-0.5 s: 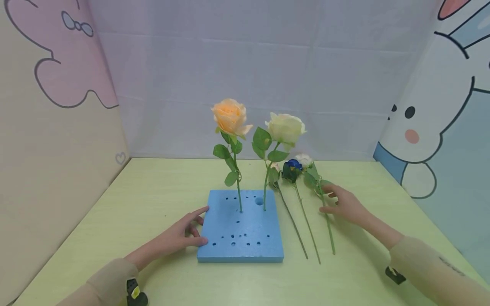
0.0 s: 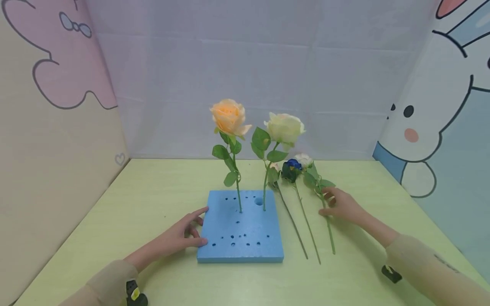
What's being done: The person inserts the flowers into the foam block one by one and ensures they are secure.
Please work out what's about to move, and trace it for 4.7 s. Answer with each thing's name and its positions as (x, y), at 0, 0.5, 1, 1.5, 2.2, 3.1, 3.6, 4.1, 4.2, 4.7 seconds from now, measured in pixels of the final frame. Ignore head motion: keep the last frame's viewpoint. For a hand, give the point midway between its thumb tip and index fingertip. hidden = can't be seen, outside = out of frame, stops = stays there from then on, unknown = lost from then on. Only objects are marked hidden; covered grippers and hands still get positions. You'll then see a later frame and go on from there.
pale pink rose: (315, 184) (316, 184) (314, 183) (316, 179) (326, 160) (333, 137) (329, 125) (315, 126) (314, 126) (293, 131)
right hand: (319, 202) (322, 199) (321, 200) (322, 197) (329, 181) (328, 164) (321, 158) (307, 162) (305, 162) (285, 167)

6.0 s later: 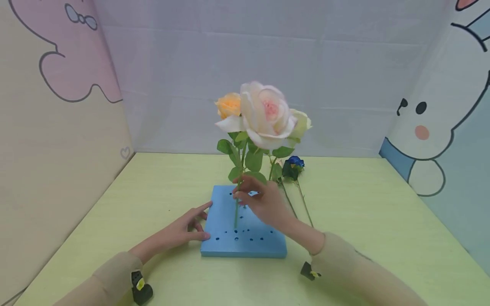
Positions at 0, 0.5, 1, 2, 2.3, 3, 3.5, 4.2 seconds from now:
pale pink rose: (246, 158) (233, 161) (227, 164) (223, 162) (221, 163) (215, 160) (224, 155) (226, 157)
right hand: (233, 190) (222, 194) (219, 197) (219, 196) (221, 199) (216, 199) (217, 200) (219, 202)

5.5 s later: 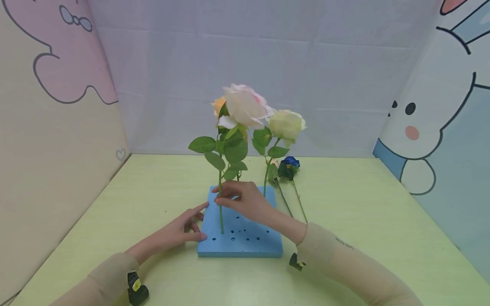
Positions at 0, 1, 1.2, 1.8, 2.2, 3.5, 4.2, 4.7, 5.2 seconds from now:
dark blue rose: (297, 194) (297, 194) (297, 194) (297, 194) (297, 194) (297, 194) (299, 191) (303, 183) (312, 161)
right hand: (213, 199) (225, 203) (230, 203) (250, 205) (263, 204) (298, 201) (300, 199) (303, 192) (308, 176)

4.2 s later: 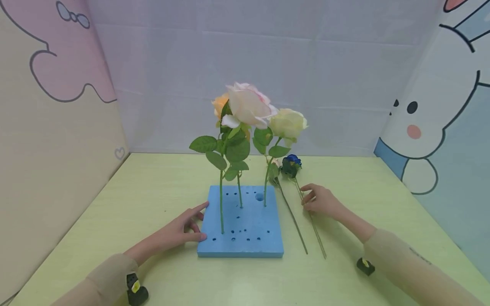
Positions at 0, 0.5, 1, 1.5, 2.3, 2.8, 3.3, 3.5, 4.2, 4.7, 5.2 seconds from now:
dark blue rose: (301, 191) (305, 182) (315, 161) (321, 146) (271, 159) (262, 158) (258, 162) (258, 164) (249, 169) (253, 172) (250, 176)
right hand: (301, 198) (304, 192) (309, 175) (309, 170) (263, 181) (252, 182) (248, 188) (247, 190) (244, 196) (245, 201) (241, 204)

